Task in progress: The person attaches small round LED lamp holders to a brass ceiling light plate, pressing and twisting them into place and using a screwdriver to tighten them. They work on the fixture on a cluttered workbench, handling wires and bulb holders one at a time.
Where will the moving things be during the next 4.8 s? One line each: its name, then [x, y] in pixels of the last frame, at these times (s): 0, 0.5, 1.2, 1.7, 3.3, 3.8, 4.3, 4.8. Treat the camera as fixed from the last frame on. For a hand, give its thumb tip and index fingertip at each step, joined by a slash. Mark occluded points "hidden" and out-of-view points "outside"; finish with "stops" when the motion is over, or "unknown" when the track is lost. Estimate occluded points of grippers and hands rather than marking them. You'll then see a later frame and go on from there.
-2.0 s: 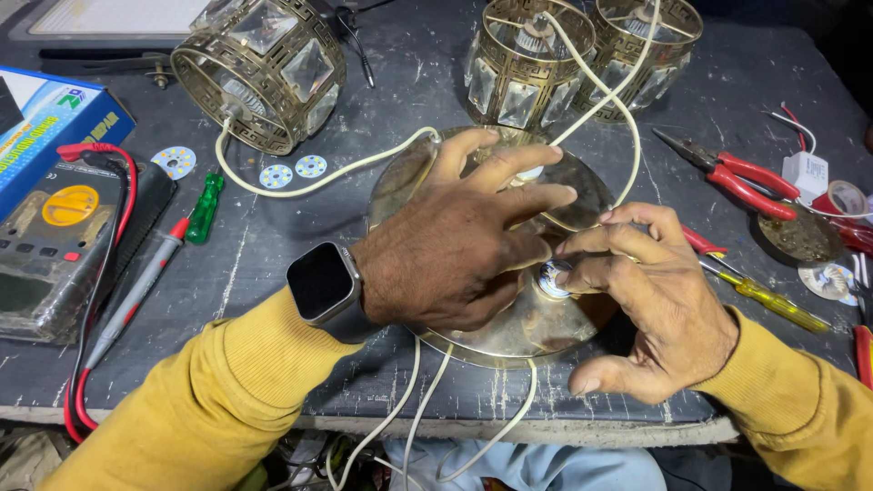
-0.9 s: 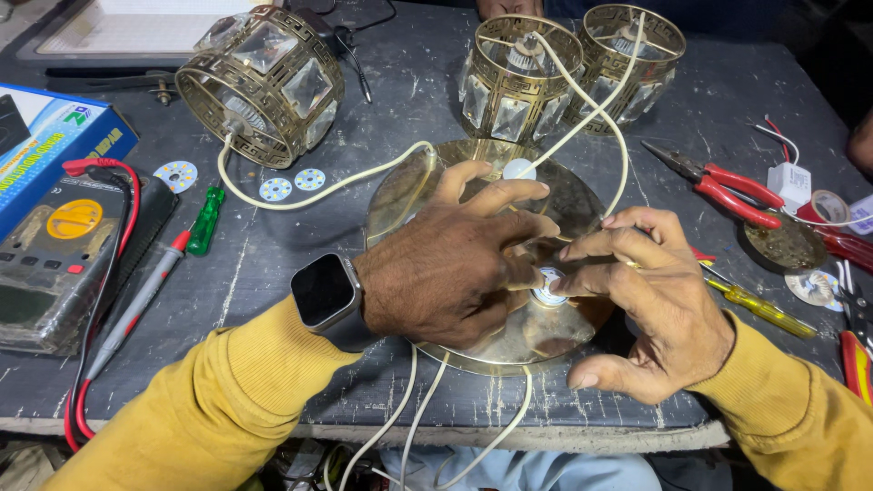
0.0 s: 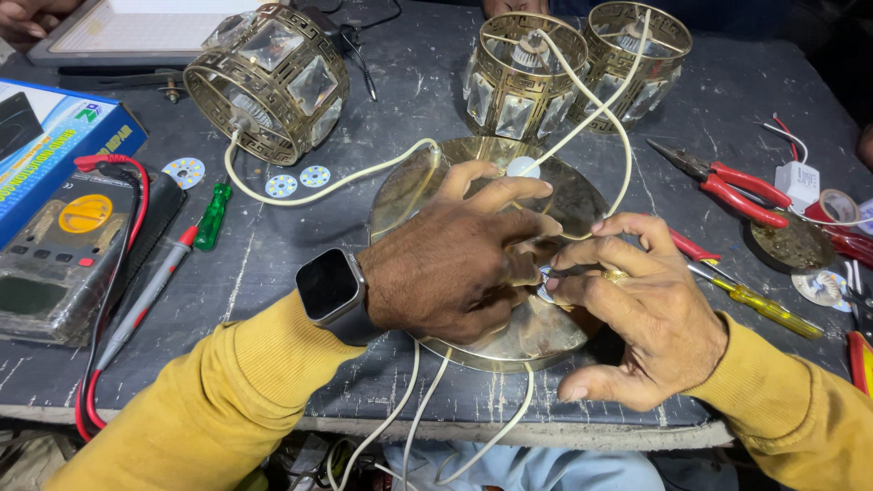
small round white LED disc: [550, 286] [546, 298] [605, 322] hidden [653, 333] [606, 320] [602, 318] [554, 308]
left hand: [507, 309]/[536, 281] [525, 296]/[544, 258] [645, 244]/[601, 235] [644, 257]/[590, 253] unknown
right hand: [556, 401]/[559, 298] [551, 398]/[561, 302] [594, 420]/[609, 328] [597, 392]/[607, 315] [615, 436]/[641, 347] [601, 418]/[622, 337] [611, 425]/[622, 317] [572, 404]/[574, 306]

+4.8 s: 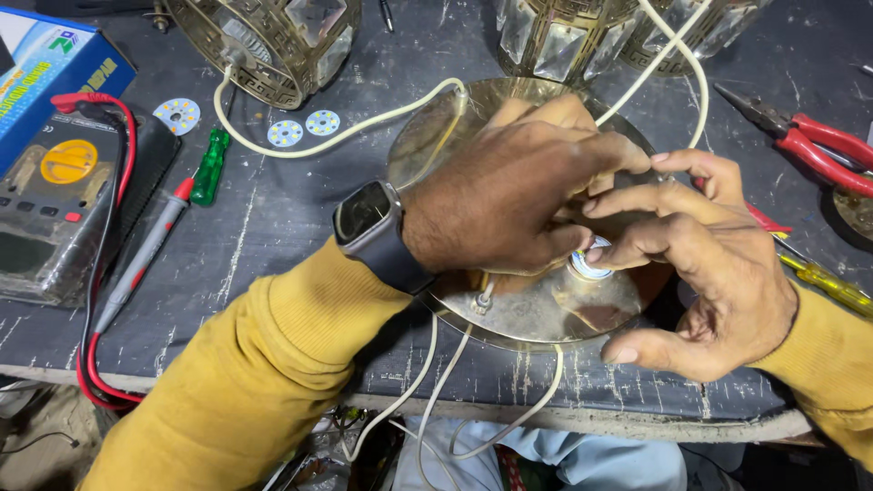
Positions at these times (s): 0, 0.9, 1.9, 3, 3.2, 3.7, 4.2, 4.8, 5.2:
small round white LED disc: [591, 259] [591, 269] [581, 273] [578, 298] [574, 297] [573, 298] [574, 291] [596, 289] [608, 307]
left hand: [574, 234]/[627, 166] [584, 255]/[621, 127] [566, 178]/[648, 95] [582, 245]/[654, 186] [558, 248]/[651, 183] [591, 267]/[655, 190] [560, 273]/[638, 214] [557, 302]/[677, 230] [601, 324]/[689, 226]
right hand: [601, 359]/[615, 258] [754, 342]/[720, 215] [584, 388]/[637, 273] [585, 400]/[619, 297] [578, 391]/[623, 301] [576, 396]/[624, 296] [570, 393]/[640, 289] [614, 383]/[642, 275] outside

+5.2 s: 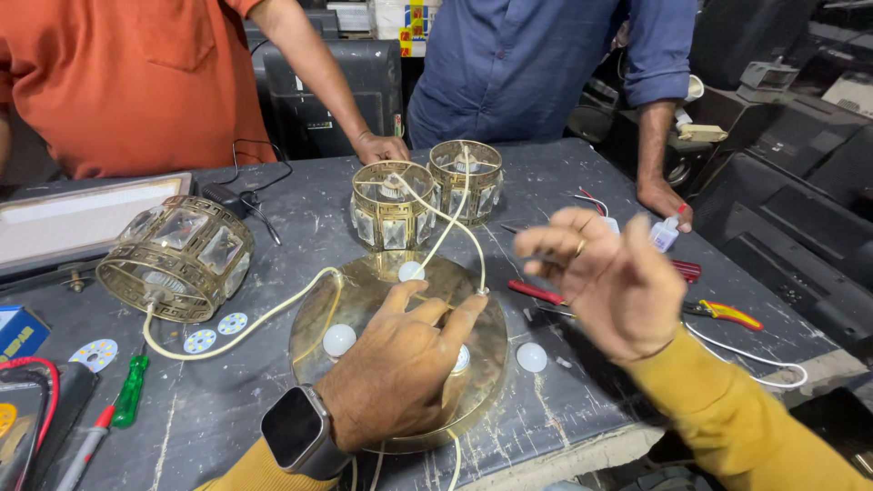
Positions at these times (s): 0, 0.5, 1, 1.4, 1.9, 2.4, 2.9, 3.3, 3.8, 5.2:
left hand: [460, 373]/[475, 296] [469, 374]/[474, 318] [480, 362]/[491, 303] [472, 370]/[492, 310] [472, 365]/[493, 305] [462, 366]/[487, 308] [462, 366]/[482, 301] [466, 376]/[479, 311] [453, 368]/[475, 318] [452, 383]/[470, 320]
right hand: [649, 200]/[555, 210] [619, 349]/[588, 320] [569, 365]/[565, 350] [606, 349]/[596, 360] [564, 357]/[570, 342] [557, 359]/[563, 341] [555, 360]/[559, 343] [498, 422]/[487, 357] [490, 438]/[470, 365] [488, 447]/[463, 371]

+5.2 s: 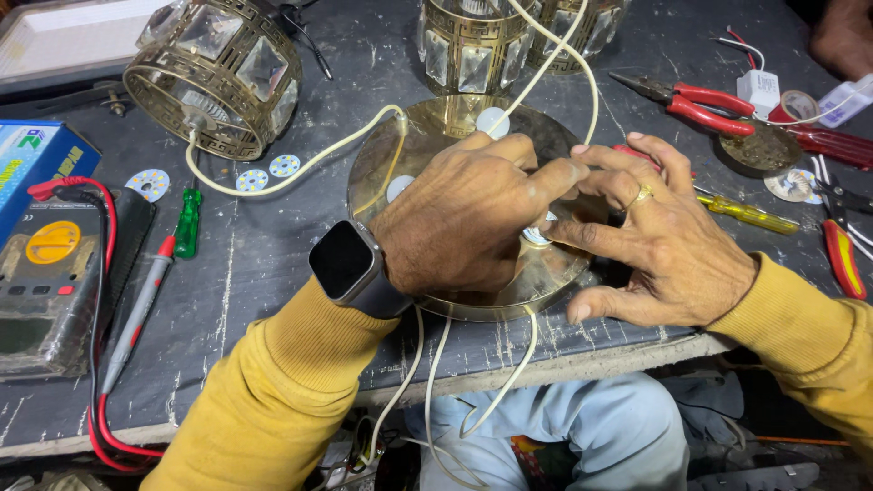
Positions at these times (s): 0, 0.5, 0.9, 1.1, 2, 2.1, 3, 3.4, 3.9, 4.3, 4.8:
left hand: [536, 247]/[578, 167] [519, 254]/[575, 174] [527, 249]/[581, 169] [523, 247]/[577, 166] [556, 238]/[598, 152] [543, 242]/[596, 153] [530, 244]/[595, 158] [520, 254]/[594, 154] [524, 256]/[596, 154] [522, 262]/[595, 154] [545, 244]/[579, 130]
right hand: [571, 323]/[548, 236] [576, 313]/[558, 232] [610, 299]/[568, 226] [648, 241]/[604, 197] [652, 199]/[628, 191] [648, 199]/[627, 190] [641, 189]/[617, 188] [638, 191]/[616, 186] [610, 222]/[607, 195] [576, 294]/[573, 225] [573, 298]/[562, 223]

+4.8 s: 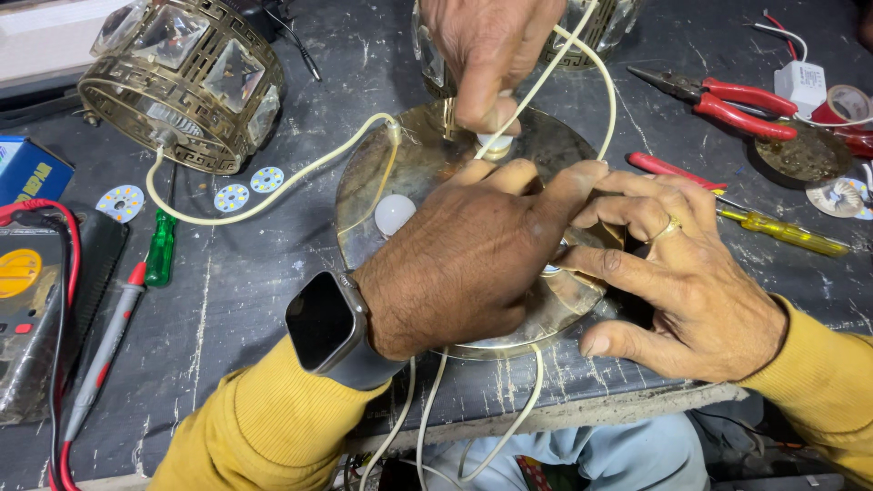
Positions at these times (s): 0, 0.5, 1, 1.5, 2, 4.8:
left hand: [551, 290]/[594, 159] [542, 217]/[578, 115] [481, 202]/[544, 107] [550, 282]/[591, 173] [552, 289]/[589, 185] unknown

